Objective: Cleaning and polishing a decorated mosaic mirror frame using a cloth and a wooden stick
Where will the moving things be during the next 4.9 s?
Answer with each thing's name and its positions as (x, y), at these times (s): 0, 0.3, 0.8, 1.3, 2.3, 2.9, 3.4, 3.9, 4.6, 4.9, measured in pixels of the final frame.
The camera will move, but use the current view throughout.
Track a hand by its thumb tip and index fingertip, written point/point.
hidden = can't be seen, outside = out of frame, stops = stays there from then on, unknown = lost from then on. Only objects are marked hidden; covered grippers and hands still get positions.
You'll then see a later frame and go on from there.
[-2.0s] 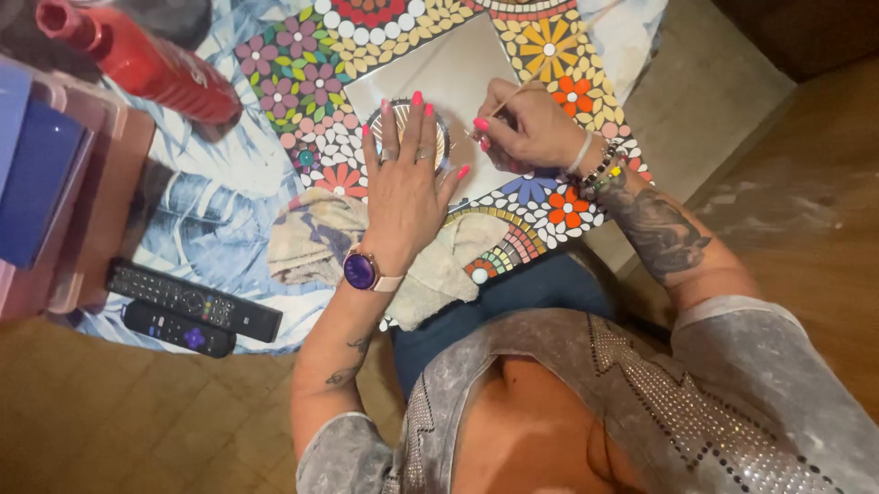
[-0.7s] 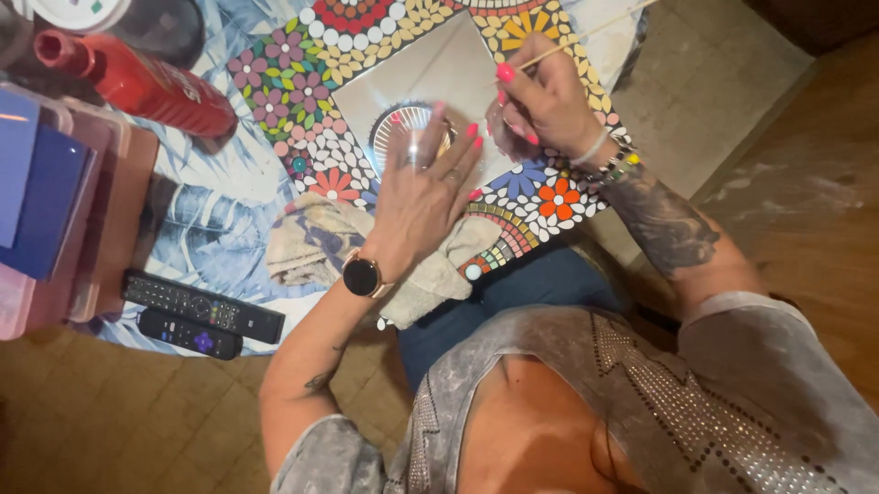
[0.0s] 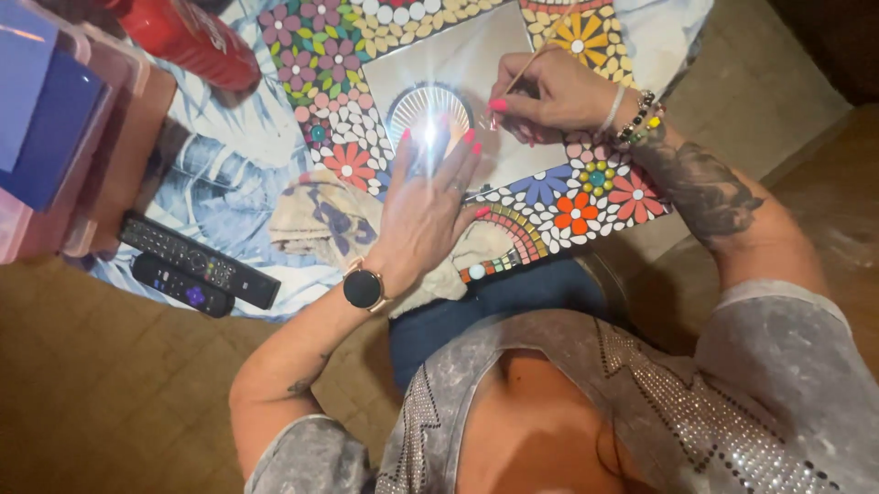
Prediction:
long thin wooden stick: (532, 62) (530, 53) (527, 57) (627, 33) (641, 48) (623, 60) (636, 55) (613, 64) stops
left hand: (484, 216)/(479, 147) (486, 214)/(488, 140) (489, 214)/(487, 141) (448, 389)/(585, 368) (502, 169)/(516, 133) (521, 179)/(519, 101) (487, 197)/(485, 136) (494, 202)/(492, 131) stops
right hand: (490, 106)/(502, 112) (484, 102)/(497, 113) (491, 109)/(507, 116) (569, 53)/(580, 64) (554, 84)/(566, 89) (547, 87)/(561, 94) (554, 88)/(564, 94) (516, 119)/(526, 122) stops

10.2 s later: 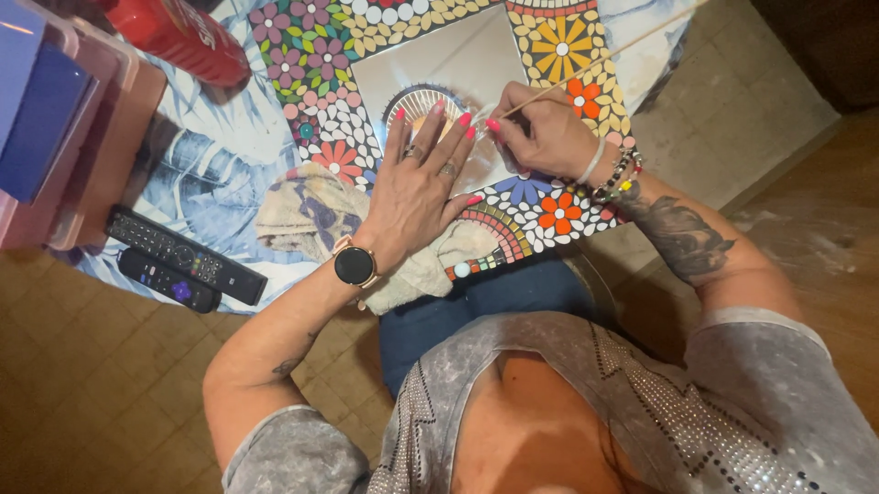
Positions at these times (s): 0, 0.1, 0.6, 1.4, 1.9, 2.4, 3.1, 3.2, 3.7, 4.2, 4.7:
long thin wooden stick: (597, 63) (584, 62) (608, 48) (595, 57) (630, 99) (621, 94) (634, 69) (633, 69) (656, 59) (624, 67) (642, 81)
left hand: (474, 198)/(472, 131) (473, 199)/(472, 130) (488, 199)/(472, 126) (485, 186)/(468, 132) (473, 197)/(455, 125) (471, 196)/(455, 125) (391, 433)/(528, 407) (395, 452)/(519, 441) (484, 192)/(484, 127) (480, 176)/(481, 112) (464, 163)/(445, 93)
right hand: (492, 120)/(503, 125) (494, 117)/(506, 126) (499, 100)/(500, 110) (492, 107)/(499, 114) (481, 124)/(488, 131) (475, 123)/(487, 133) (486, 105)/(498, 109) (486, 104)/(499, 113) (498, 99)/(511, 103) (498, 111)/(504, 117) (482, 128)/(490, 136)

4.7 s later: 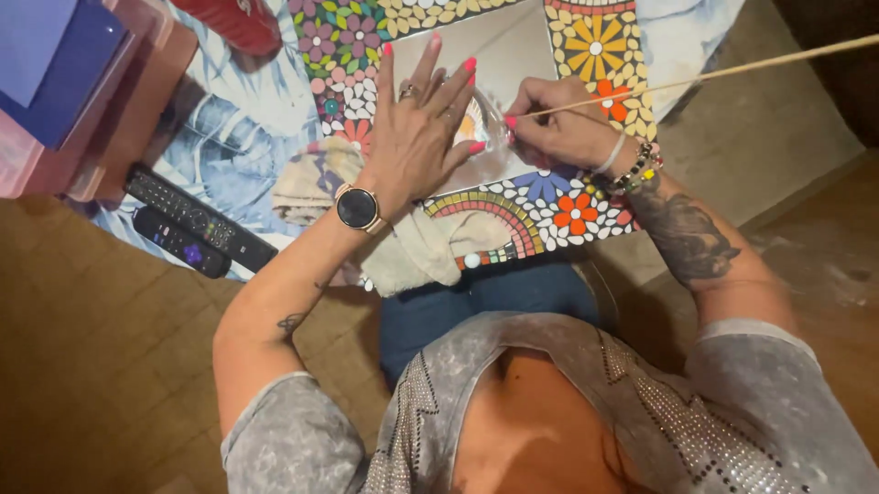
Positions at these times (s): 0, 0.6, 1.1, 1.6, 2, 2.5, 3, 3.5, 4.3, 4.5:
long thin wooden stick: (673, 84) (661, 88) (679, 78) (695, 81) (630, 7) hidden hidden hidden (470, 28) (470, 28)
cream cloth with purple pattern: (378, 226) (378, 226) (378, 226) (378, 226) (378, 226) (378, 226) (378, 226) (378, 226) (565, 162) (501, 117)
left hand: (485, 153)/(473, 80) (484, 150)/(467, 84) (479, 137)/(483, 83) (494, 165)/(501, 105) (488, 196)/(508, 139) (498, 174)/(500, 112) (483, 188)/(491, 122) (402, 188)/(370, 148) (344, 162)/(306, 111) (359, 164)/(320, 108)
right hand: (506, 119)/(514, 128) (499, 115)/(510, 125) (513, 93)/(523, 98) (522, 86)/(525, 91) (551, 26)/(561, 63) (555, 70)/(570, 100) (592, 80)/(599, 113) (501, 18)/(527, 13) (509, 178)/(512, 156) (425, 136)/(443, 111)

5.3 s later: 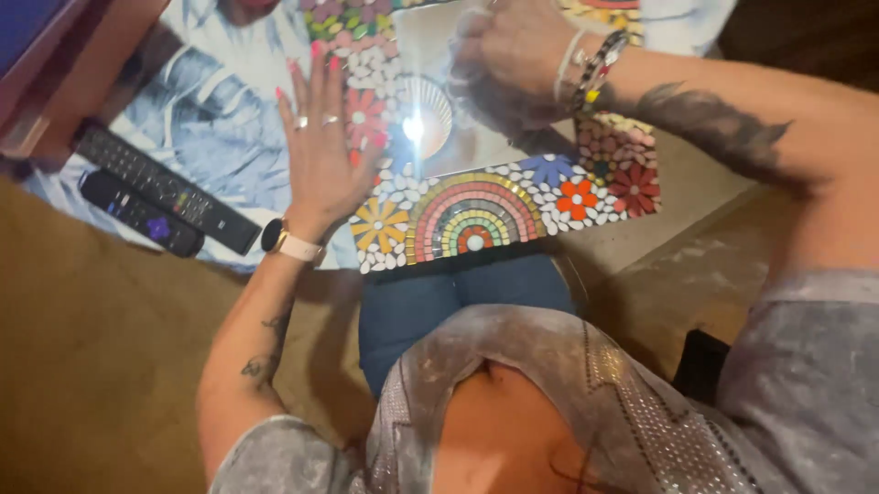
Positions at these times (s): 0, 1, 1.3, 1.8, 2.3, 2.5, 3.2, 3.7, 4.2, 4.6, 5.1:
cream cloth with purple pattern: (501, 62) (615, 205) (570, 239) (760, 207) (565, 121) (484, 14) (496, 25) (486, 66) (476, 109) (529, 66) (521, 59)
left hand: (385, 127)/(333, 54) (445, 173)/(415, 89) (535, 228)/(530, 182) (576, 304)/(587, 254) (388, 137)/(351, 70) (387, 142)/(348, 77) (389, 141)/(343, 76) (387, 144)/(341, 81) (387, 144)/(342, 83) stops
right hand: (483, 78)/(469, 68) (590, 215)/(581, 180) (603, 272)/(594, 134) (801, 214)/(727, 122) (531, 153)/(506, 121) (450, 47)/(439, 51) (447, 43)/(464, 25) (461, 103)/(448, 57) (455, 161)/(421, 126) (477, 114)/(469, 77) (453, 70)/(457, 66)

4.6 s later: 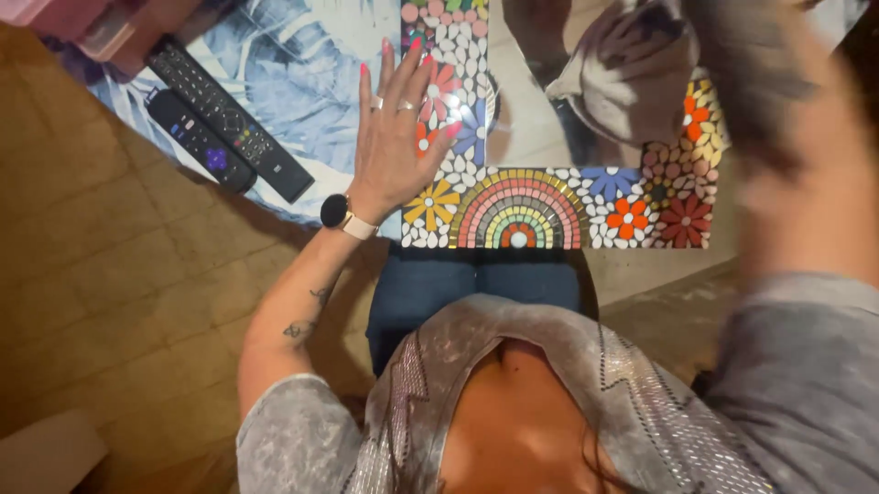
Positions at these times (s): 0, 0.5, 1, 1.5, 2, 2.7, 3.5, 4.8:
long thin wooden stick: hidden hidden (669, 125) (664, 129) (659, 129) (652, 133) (649, 142) (632, 164)
left hand: (456, 120)/(433, 55) (455, 117)/(434, 54) (449, 116)/(434, 61) (449, 116)/(435, 61) (449, 118)/(435, 63) (449, 119)/(436, 65) (449, 119)/(438, 68) (453, 256)/(471, 191)
right hand: (557, 109)/(555, 71) (548, 59)/(552, 57) (505, 115)/(509, 127) (497, 118)/(504, 128) (498, 126)/(505, 134) (492, 126)/(502, 136) (495, 135)/(502, 145) (560, 109)/(570, 73)

